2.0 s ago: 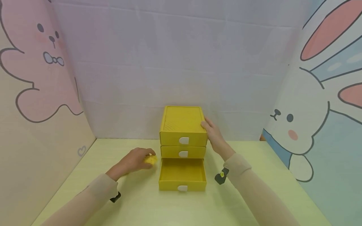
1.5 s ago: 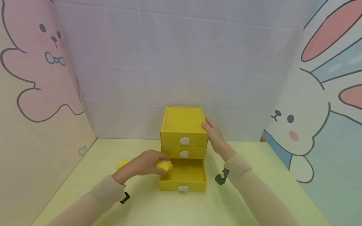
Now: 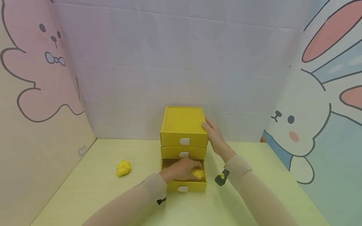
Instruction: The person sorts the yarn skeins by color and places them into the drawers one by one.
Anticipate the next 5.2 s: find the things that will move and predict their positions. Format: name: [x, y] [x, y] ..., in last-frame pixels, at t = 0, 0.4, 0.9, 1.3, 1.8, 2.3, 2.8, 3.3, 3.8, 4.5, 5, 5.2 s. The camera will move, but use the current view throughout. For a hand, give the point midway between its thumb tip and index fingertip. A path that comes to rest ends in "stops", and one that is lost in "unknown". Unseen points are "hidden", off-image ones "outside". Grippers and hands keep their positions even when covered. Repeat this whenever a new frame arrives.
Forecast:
round yellow yarn skein: [124, 168] [124, 168] [124, 168] [124, 168] [124, 168] [124, 168] [124, 168] [124, 168] [124, 168] [127, 169] [131, 172] [133, 170]
left hand: [199, 175] [199, 177] [197, 176] [192, 174] [180, 168] [161, 164] [138, 159] [123, 158] [123, 161] [132, 167] [136, 170] [139, 168]

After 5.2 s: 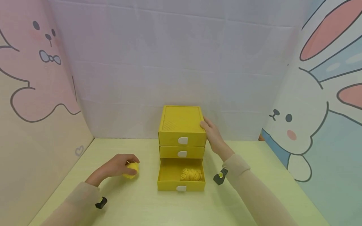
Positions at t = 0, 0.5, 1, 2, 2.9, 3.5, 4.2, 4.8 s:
round yellow yarn skein: [131, 170] [145, 165] [163, 166] [172, 173] stops
left hand: [137, 168] [151, 165] [167, 166] [176, 174] [176, 172] [173, 174] [171, 190] [173, 191]

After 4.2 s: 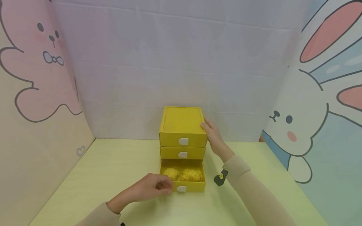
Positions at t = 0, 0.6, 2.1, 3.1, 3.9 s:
yellow drawer with white handle: [182, 183] [182, 183] [183, 182] [182, 170] hidden
left hand: [171, 190] [174, 191] [183, 190] [182, 177] unknown

